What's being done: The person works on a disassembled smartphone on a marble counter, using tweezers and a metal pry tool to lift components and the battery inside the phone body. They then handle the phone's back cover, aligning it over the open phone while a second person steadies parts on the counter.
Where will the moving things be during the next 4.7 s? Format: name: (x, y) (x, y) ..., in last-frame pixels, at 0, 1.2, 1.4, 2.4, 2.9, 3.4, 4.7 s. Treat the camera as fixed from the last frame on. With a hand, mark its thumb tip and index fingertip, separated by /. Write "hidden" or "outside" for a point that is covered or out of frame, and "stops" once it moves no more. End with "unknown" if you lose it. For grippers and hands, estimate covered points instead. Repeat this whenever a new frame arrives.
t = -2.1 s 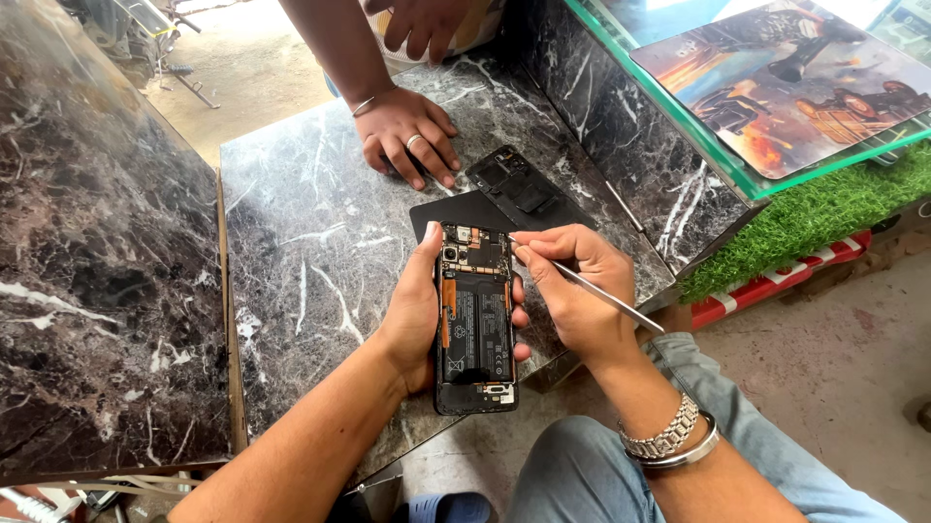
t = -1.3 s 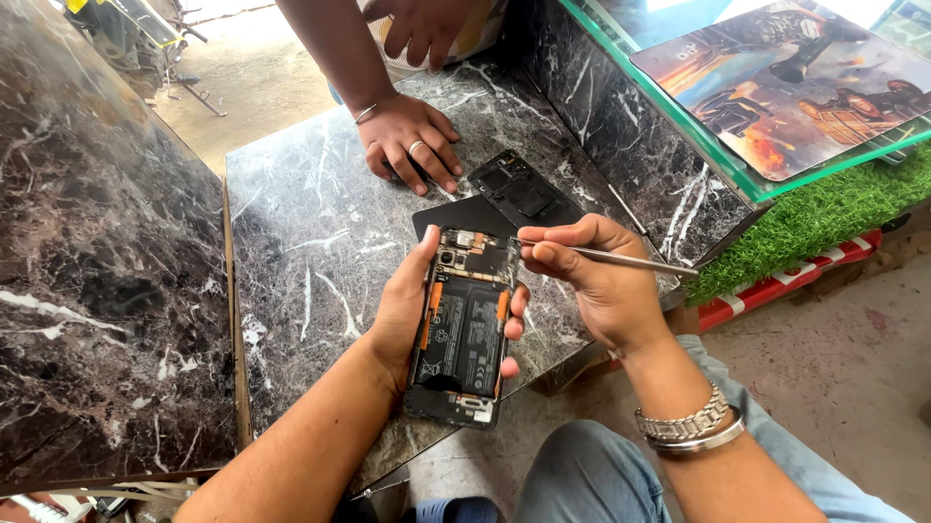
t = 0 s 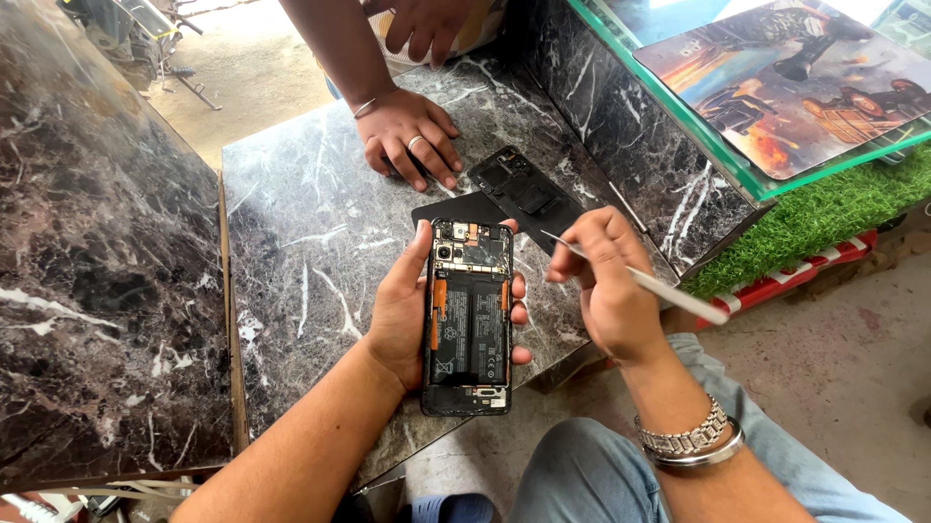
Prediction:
opened smartphone with exposed battery: (468, 318) (486, 326) (488, 325) (476, 324) (467, 323) (464, 317) (468, 329)
metal tweezers: (637, 276) (617, 282) (613, 281) (611, 279) (612, 266) (642, 284) (622, 282)
left hand: (419, 218)/(512, 221) (436, 228)/(520, 237) (436, 226)/(520, 236) (437, 221)/(525, 259) (428, 217)/(522, 258) (416, 213)/(523, 231) (389, 229)/(539, 251)
right hand: (598, 222)/(576, 236) (551, 255)/(555, 244) (550, 252)/(556, 245) (550, 256)/(556, 255) (550, 261)/(563, 251) (574, 267)/(579, 262) (567, 242)/(565, 233)

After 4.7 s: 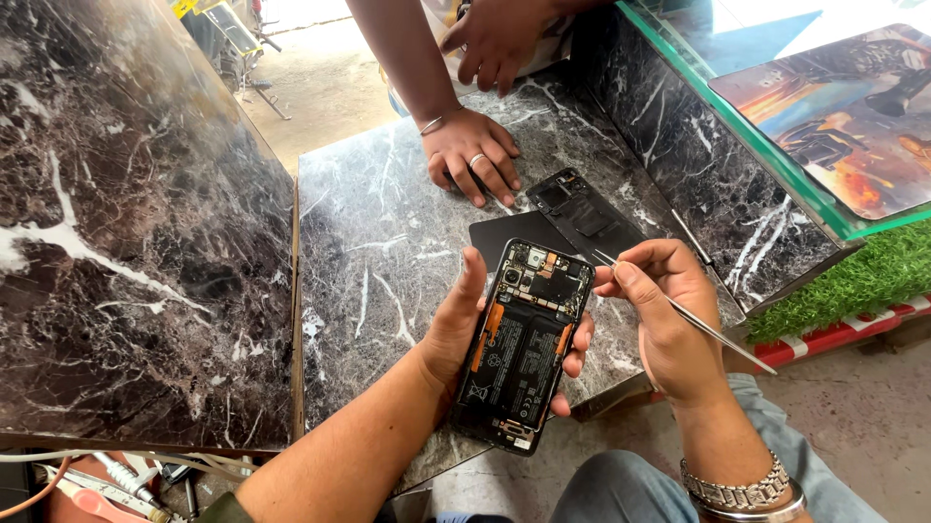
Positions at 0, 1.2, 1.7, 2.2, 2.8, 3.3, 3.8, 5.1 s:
opened smartphone with exposed battery: (524, 346) (507, 310) (507, 310) (505, 299) (493, 289) (490, 290) (498, 291) (488, 298)
metal tweezers: (684, 312) (671, 312) (670, 312) (660, 339) (578, 375) (560, 381) (611, 354) hidden
left hand: (456, 241)/(599, 274) (426, 230)/(542, 233) (423, 231)/(537, 229) (434, 231)/(525, 227) (421, 229)/(514, 219) (422, 235)/(505, 226) (429, 231)/(522, 229) (405, 221)/(509, 212)
right hand: (627, 267)/(626, 258) (605, 281)/(614, 268) (606, 284)/(613, 269) (598, 302)/(595, 279) (520, 359)/(529, 352) (506, 361)/(515, 358) (550, 327)/(562, 318) (577, 292)/(637, 222)

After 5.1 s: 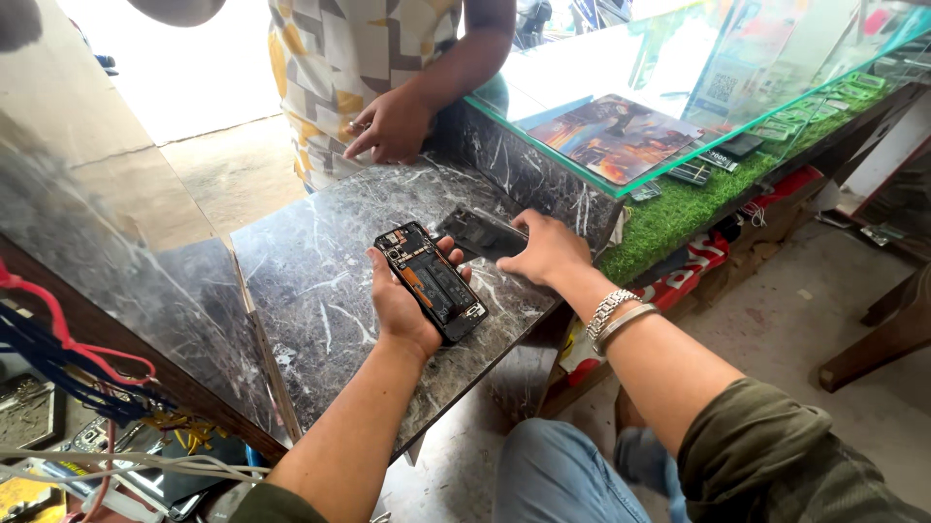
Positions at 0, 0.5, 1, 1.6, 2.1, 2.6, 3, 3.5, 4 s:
opened smartphone with exposed battery: (431, 280) (435, 282) (443, 284) (440, 292) (440, 300) stops
left hand: (361, 238)/(431, 219) (365, 230)/(434, 208) (361, 231)/(460, 212) (382, 240)/(356, 278) (436, 288)/(419, 236) outside outside outside outside
right hand: (487, 265)/(510, 215) (491, 274)/(521, 227) (500, 255)/(532, 220) (437, 325)/(446, 271) (436, 330)/(446, 278) (436, 332)/(445, 274) (436, 332)/(442, 278) (441, 333)/(447, 278) (442, 332)/(451, 281)

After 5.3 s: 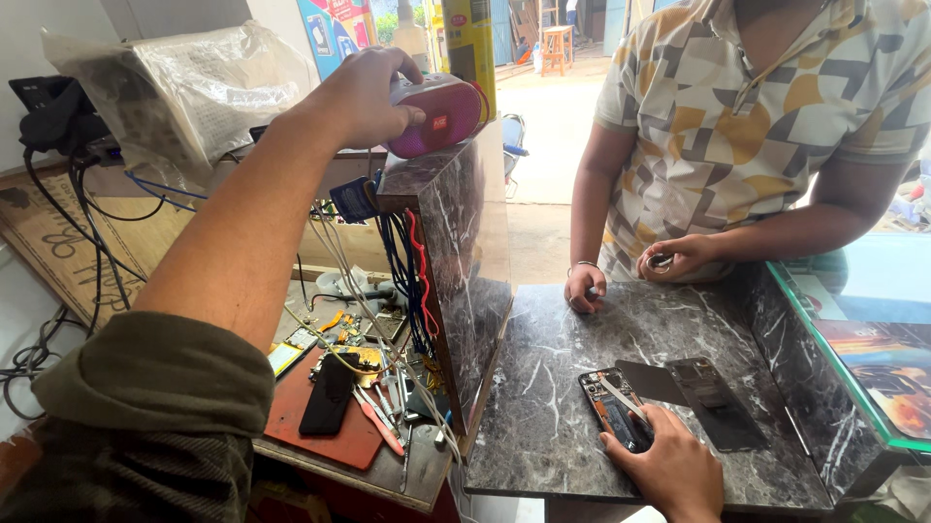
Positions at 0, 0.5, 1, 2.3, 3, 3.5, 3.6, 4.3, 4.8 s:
opened smartphone with exposed battery: (618, 411) (619, 411) (616, 408) (636, 396) (614, 405) (613, 404) (613, 404) (612, 419) (611, 428)
metal tweezers: (626, 401) (624, 400) (623, 400) (665, 408) (733, 398) (713, 413) (712, 418) (707, 395) (715, 409)
left hand: (424, 121)/(414, 76) (424, 118)/(413, 78) (450, 227)/(446, 201) (596, 370)/(592, 374) (605, 387)/(617, 389) (601, 375)/(617, 385) (602, 375)/(618, 385) (609, 388)/(623, 392) (612, 395)/(624, 397)
right hand: (606, 440)/(641, 414) (605, 435)/(639, 414) (600, 432)/(640, 406) (623, 421)/(673, 402) (715, 389)/(672, 402) (675, 396)/(668, 390) (669, 399)/(667, 390) (660, 375)/(656, 370) (668, 393)/(663, 386)

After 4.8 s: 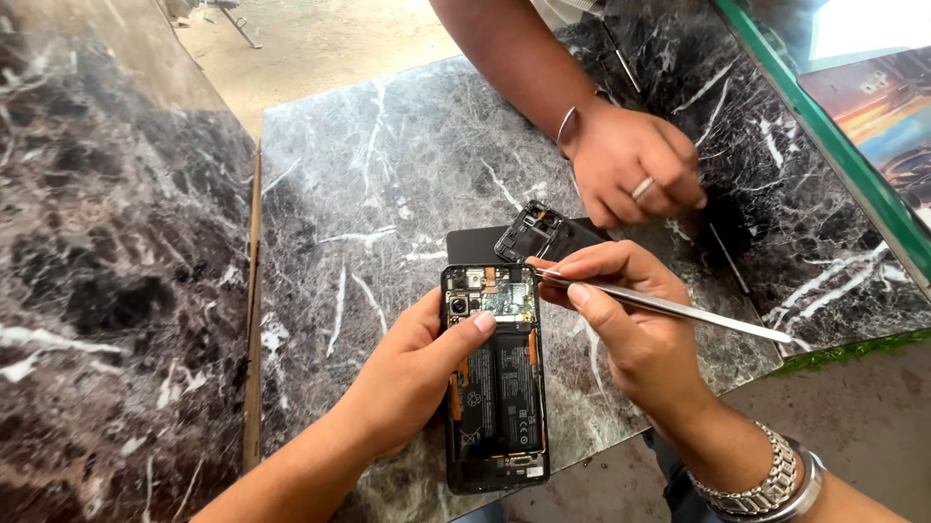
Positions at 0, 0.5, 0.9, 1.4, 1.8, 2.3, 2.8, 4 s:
opened smartphone with exposed battery: (495, 378) (500, 380) (501, 383) (499, 389) (499, 396) (495, 408) (490, 401) (538, 399)
metal tweezers: (663, 305) (657, 309) (657, 304) (659, 312) (656, 312) (663, 296) (625, 288) (610, 346)
left hand: (484, 320)/(502, 302) (490, 323)/(506, 306) (492, 323)/(509, 303) (492, 326)/(508, 309) (493, 332)/(511, 317) (492, 339)/(512, 331) (490, 335)/(511, 321) (527, 375)/(542, 339)
right hand: (578, 288)/(566, 276) (569, 288)/(560, 286) (565, 285)/(557, 285) (564, 287)/(560, 286) (560, 294)/(553, 287) (564, 297)/(558, 290) (578, 283)/(564, 271) (552, 292)/(569, 298)

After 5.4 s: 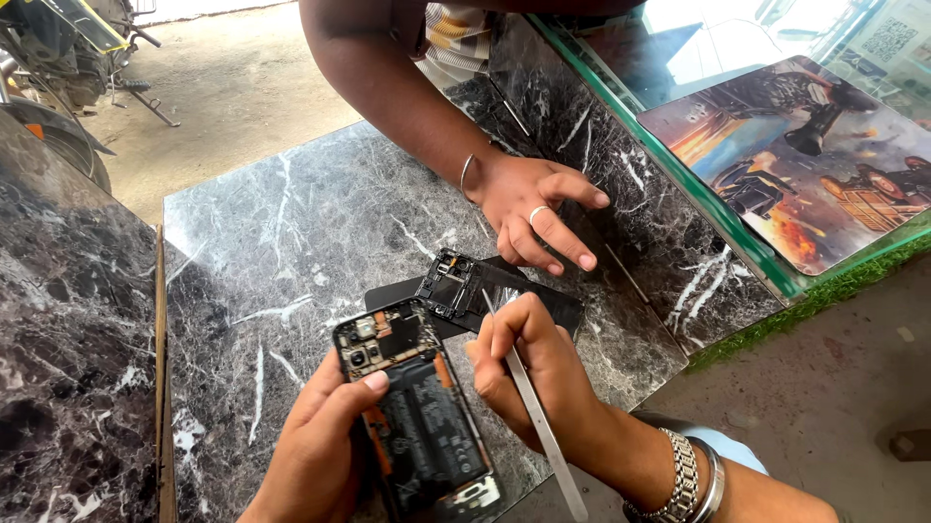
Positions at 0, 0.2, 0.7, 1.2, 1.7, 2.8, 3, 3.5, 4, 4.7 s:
opened smartphone with exposed battery: (416, 414) (395, 411) (413, 443) (434, 435) (438, 422) (443, 426) (445, 428) (448, 425) (450, 434) (445, 432)
metal tweezers: (532, 405) (536, 412) (564, 371) (552, 377) (539, 373) (536, 371) (536, 372) (531, 373) (530, 360) (563, 379)
left hand: (380, 376)/(396, 337) (359, 362)/(380, 329) (386, 370)/(411, 348) (405, 383)/(411, 344) (407, 385)/(405, 339) (414, 390)/(410, 324) (416, 390)/(411, 323) (416, 388)/(415, 328) (418, 395)/(420, 329) (409, 390)/(417, 341)
right hand: (474, 358)/(500, 346) (462, 370)/(498, 357) (515, 333)/(504, 309) (484, 341)/(489, 314) (465, 358)/(466, 337) (461, 354)/(459, 344) (459, 352)/(456, 344) (456, 351)/(452, 345) (460, 346)/(452, 333) (481, 352)/(482, 341)

